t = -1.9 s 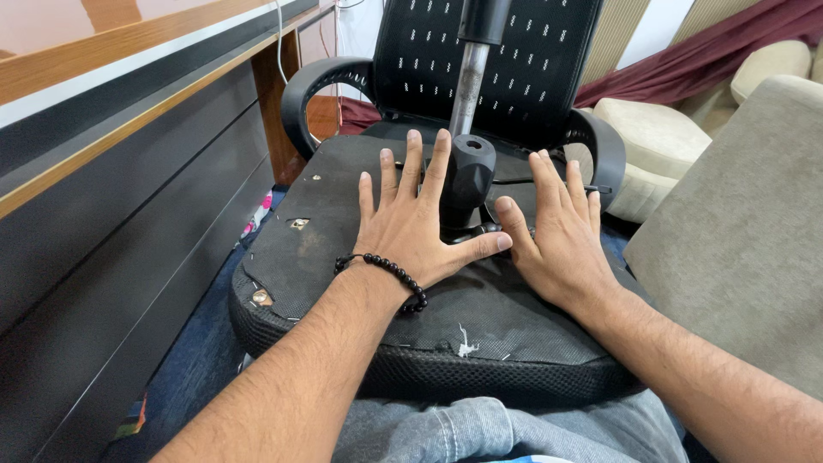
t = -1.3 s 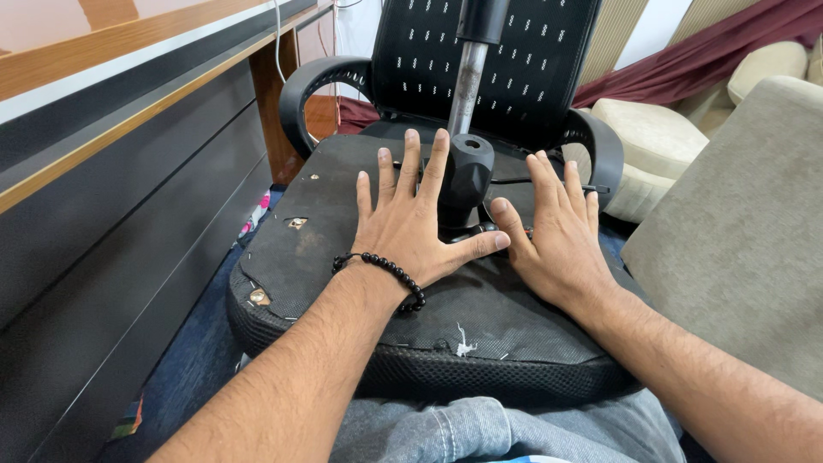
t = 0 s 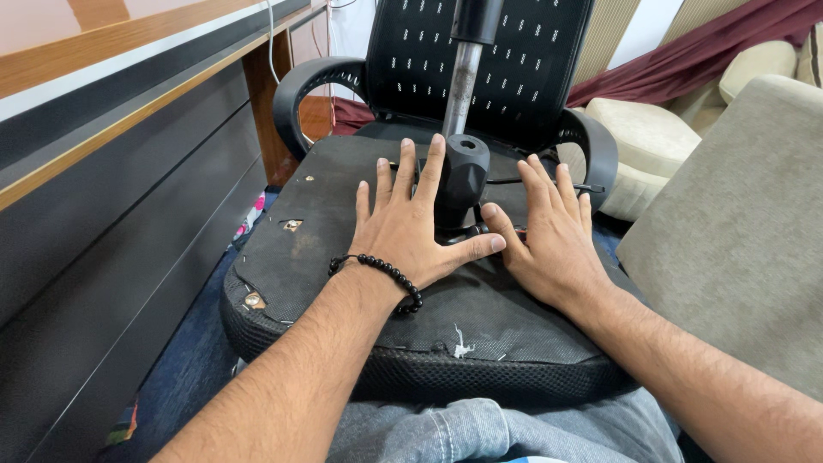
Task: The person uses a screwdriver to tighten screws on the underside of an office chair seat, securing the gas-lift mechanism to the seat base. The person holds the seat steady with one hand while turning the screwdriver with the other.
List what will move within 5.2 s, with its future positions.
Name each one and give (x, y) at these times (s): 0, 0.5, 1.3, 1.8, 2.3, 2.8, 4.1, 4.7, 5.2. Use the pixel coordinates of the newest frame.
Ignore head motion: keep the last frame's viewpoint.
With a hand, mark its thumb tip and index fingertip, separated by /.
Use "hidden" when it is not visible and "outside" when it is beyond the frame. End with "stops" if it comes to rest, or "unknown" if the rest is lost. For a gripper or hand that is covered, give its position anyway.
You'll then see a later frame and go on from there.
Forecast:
red and black screwdriver: hidden hidden (515, 221) (613, 151) (625, 196) (605, 188) (562, 145) (551, 174) (546, 165)
left hand: (501, 250)/(437, 139) (504, 252)/(437, 140) (432, 173)/(418, 226) (440, 224)/(422, 230) (507, 256)/(487, 248) (504, 254)/(520, 217) (518, 231)/(514, 231) (521, 231)/(512, 232) (526, 229)/(514, 229)
right hand: (491, 215)/(526, 168) (490, 215)/(527, 167) (504, 237)/(519, 209) (628, 143)/(644, 130) (651, 177)/(655, 169) (627, 172)/(628, 158) (640, 81)/(557, 163) (584, 53)/(579, 70) (564, 70)/(559, 111)

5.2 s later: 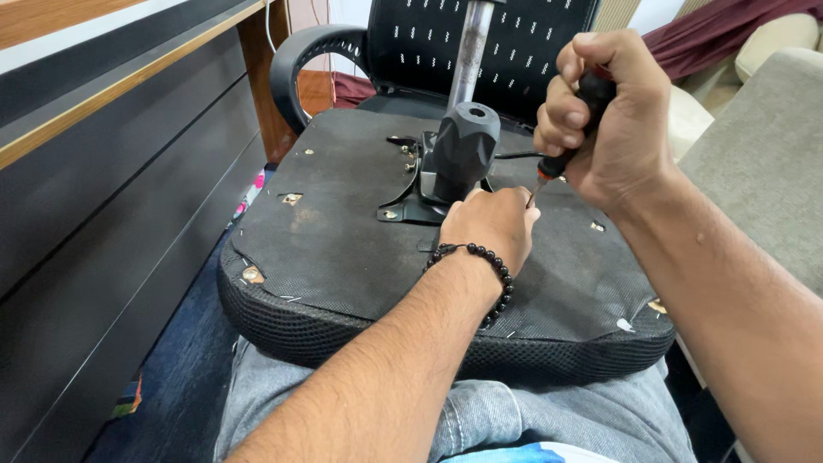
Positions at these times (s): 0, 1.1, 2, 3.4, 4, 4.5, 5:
red and black screwdriver: (566, 141) (567, 134) (553, 141) (575, 125) (573, 124) (576, 123) (584, 121)
right hand: (591, 36)/(582, 83) (633, 46)/(570, 92) (591, 48)/(557, 106) (646, 49)/(564, 91) (645, 49)/(561, 97) (658, 51)/(566, 101) (673, 29)/(577, 127)

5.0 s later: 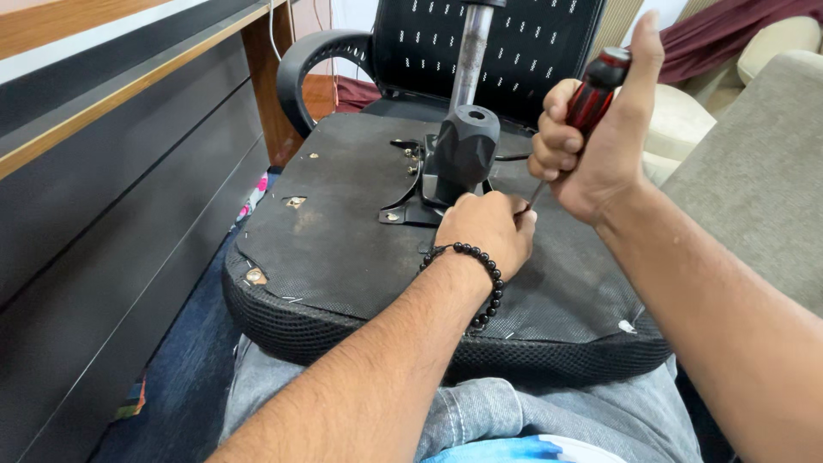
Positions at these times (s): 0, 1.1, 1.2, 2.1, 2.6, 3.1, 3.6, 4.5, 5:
red and black screwdriver: (580, 121) (607, 127) (608, 127) (551, 127) (569, 124) (579, 124) (570, 131) (563, 155) (577, 123)
right hand: (666, 29)/(573, 127) (687, 58)/(607, 133) (684, 57)/(608, 131) (589, 31)/(543, 128) (606, 30)/(578, 136) (616, 44)/(591, 140) (657, 39)/(566, 135) (624, 40)/(620, 59) (632, 26)/(601, 34)

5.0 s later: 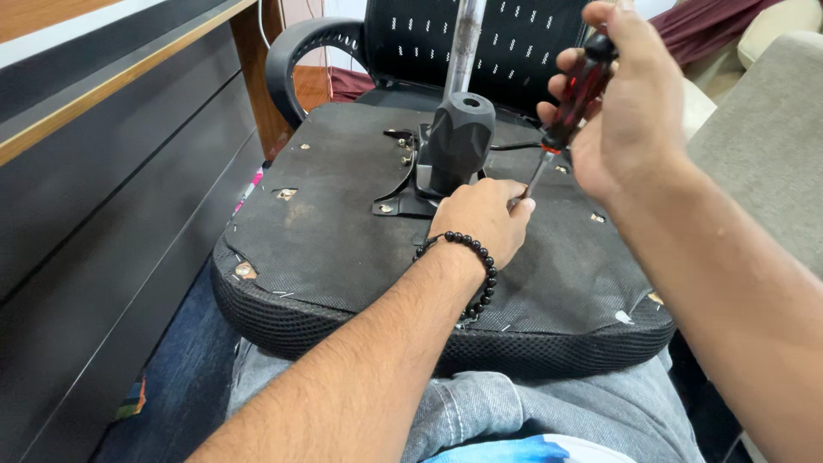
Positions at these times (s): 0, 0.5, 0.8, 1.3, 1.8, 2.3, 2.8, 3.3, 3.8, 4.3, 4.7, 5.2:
red and black screwdriver: (570, 111) (573, 108) (596, 113) (592, 116) (586, 115) (541, 116) (583, 102) (563, 121) (577, 127) (549, 126) (562, 124) (567, 125)
right hand: (624, 9)/(593, 19) (637, 16)/(593, 64) (658, 15)/(618, 80) (659, 15)/(617, 92) (652, 5)/(608, 96) (576, 34)/(550, 52) (560, 58)/(579, 65) (570, 83)/(580, 65) (576, 158)/(549, 134) (554, 173)/(531, 145) (543, 178)/(520, 179) (541, 183)/(520, 184)

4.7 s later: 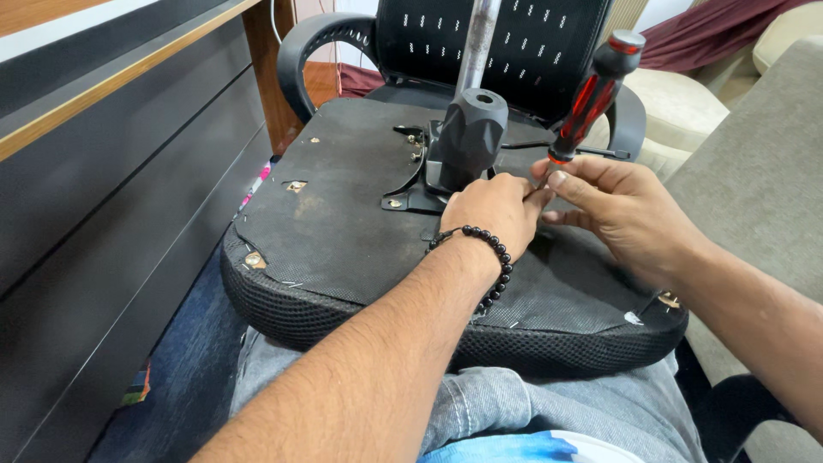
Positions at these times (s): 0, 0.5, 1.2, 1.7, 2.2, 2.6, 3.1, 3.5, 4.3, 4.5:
red and black screwdriver: (581, 120) (586, 121) (576, 118) (588, 119) (588, 111) (586, 107) (583, 106) (583, 107) (558, 115) (560, 113)
left hand: (549, 189)/(535, 206) (553, 192)/(536, 205) (543, 197)/(531, 202) (541, 204)/(529, 207) (533, 205)/(526, 201) (531, 205)/(528, 198) (531, 209)/(528, 202) (533, 209)/(531, 201) (533, 201)/(524, 206) (535, 200)/(528, 201)
right hand: (560, 174)/(535, 175) (557, 180)/(535, 180) (551, 179)/(535, 177) (551, 178)/(548, 182) (552, 172)/(537, 183) (556, 167)/(536, 176) (552, 170)/(534, 172) (551, 171)/(534, 174) (539, 176)/(520, 179) (542, 176)/(523, 179)

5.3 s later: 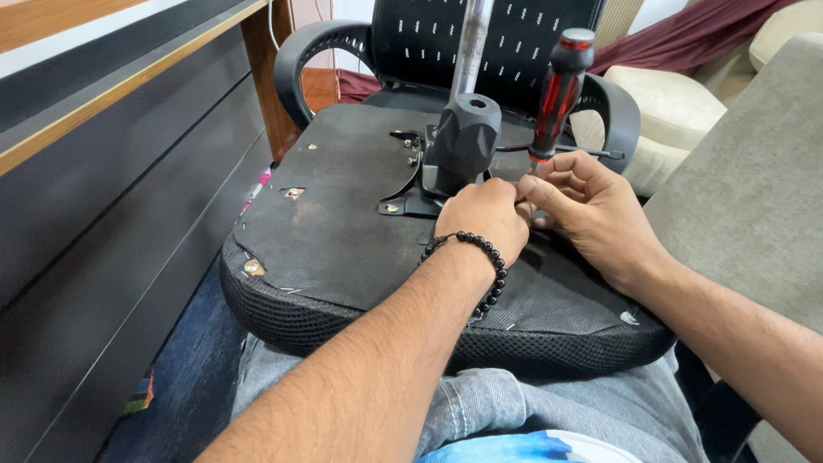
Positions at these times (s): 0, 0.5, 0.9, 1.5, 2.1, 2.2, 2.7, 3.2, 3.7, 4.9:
red and black screwdriver: (552, 118) (563, 123) (555, 121) (548, 113) (569, 113) (567, 112) (569, 112) (575, 112) (580, 115) (583, 115)
left hand: (530, 205)/(517, 210) (529, 209)/(525, 202) (529, 205)/(522, 203) (529, 203)/(519, 203) (532, 197)/(524, 202) (533, 199)/(530, 196) (533, 206)/(518, 199) (536, 204)/(521, 201) (534, 205)/(529, 195) (528, 204)/(523, 200)
right hand: (533, 183)/(529, 177) (538, 182)/(523, 181) (539, 184)/(526, 174) (537, 182)/(524, 176) (539, 176)/(518, 173) (540, 175)/(522, 166) (542, 173)/(521, 172) stops

